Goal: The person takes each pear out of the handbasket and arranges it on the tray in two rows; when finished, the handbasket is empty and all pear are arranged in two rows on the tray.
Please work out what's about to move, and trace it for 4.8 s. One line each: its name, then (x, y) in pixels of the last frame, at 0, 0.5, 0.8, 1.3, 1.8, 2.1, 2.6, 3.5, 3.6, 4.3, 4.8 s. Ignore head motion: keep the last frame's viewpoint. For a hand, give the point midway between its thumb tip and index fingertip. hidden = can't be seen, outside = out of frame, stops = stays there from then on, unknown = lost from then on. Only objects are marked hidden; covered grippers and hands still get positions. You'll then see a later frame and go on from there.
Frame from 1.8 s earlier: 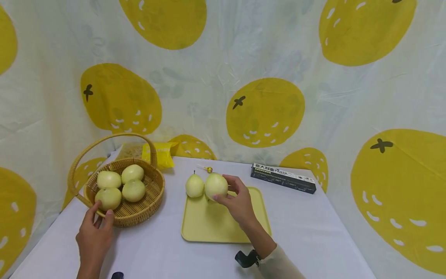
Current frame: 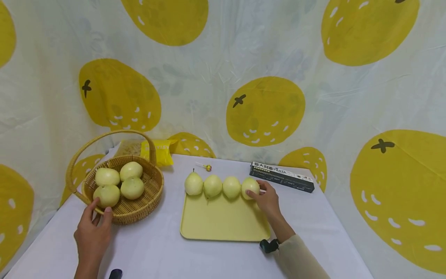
right hand: (257, 187) (256, 184) (257, 185) (242, 177) (215, 173) (195, 174) (165, 177) (129, 180) (126, 179) (128, 184) (130, 188)

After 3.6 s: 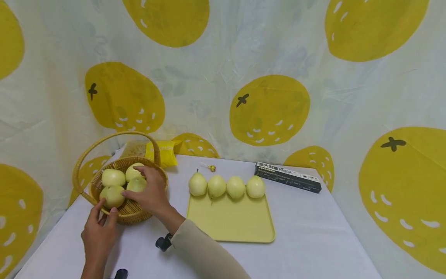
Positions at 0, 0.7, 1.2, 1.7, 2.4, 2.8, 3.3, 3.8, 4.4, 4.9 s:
pale yellow pear: (137, 187) (136, 187) (135, 189) (135, 191) (133, 185) (132, 185) (141, 185) (158, 185) (182, 189) (196, 201)
right hand: (130, 180) (132, 185) (134, 188) (135, 190) (133, 183) (135, 182) (148, 180) (166, 179) (190, 184) (203, 195)

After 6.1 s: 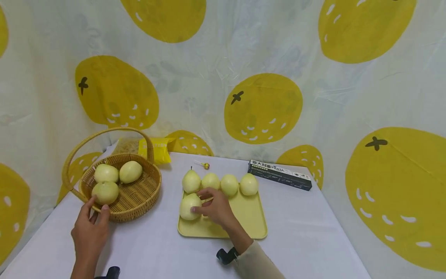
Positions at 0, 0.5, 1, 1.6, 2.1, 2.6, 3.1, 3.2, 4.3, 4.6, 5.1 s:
right hand: (198, 203) (196, 203) (200, 200) (183, 186) (153, 182) (129, 181) (114, 181) (111, 180) (107, 192) stops

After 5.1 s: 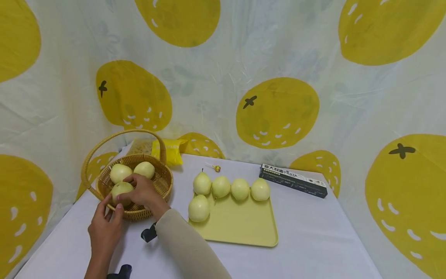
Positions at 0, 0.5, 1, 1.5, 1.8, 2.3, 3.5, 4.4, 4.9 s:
pale yellow pear: (123, 193) (123, 184) (121, 180) (133, 182) (146, 184) (173, 186) (225, 200) (225, 207) (224, 207)
right hand: (122, 191) (124, 181) (122, 178) (136, 181) (149, 183) (176, 187) (230, 200) (228, 209) (226, 209)

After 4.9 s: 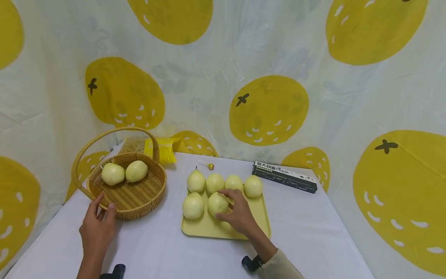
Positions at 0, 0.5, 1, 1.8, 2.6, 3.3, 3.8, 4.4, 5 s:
right hand: (221, 206) (218, 205) (220, 203) (222, 200) (196, 183) (156, 175) (137, 171) (132, 166) (132, 171)

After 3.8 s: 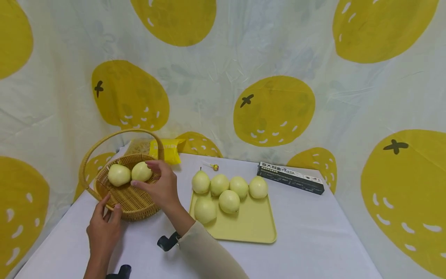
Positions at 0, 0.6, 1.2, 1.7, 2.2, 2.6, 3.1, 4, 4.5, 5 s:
pale yellow pear: (141, 172) (141, 172) (141, 172) (139, 180) (135, 187) (133, 182) (132, 176) (145, 175) (160, 179) (188, 184)
right hand: (141, 172) (137, 168) (137, 172) (140, 176) (134, 186) (131, 180) (131, 176) (145, 174) (160, 178) (189, 183)

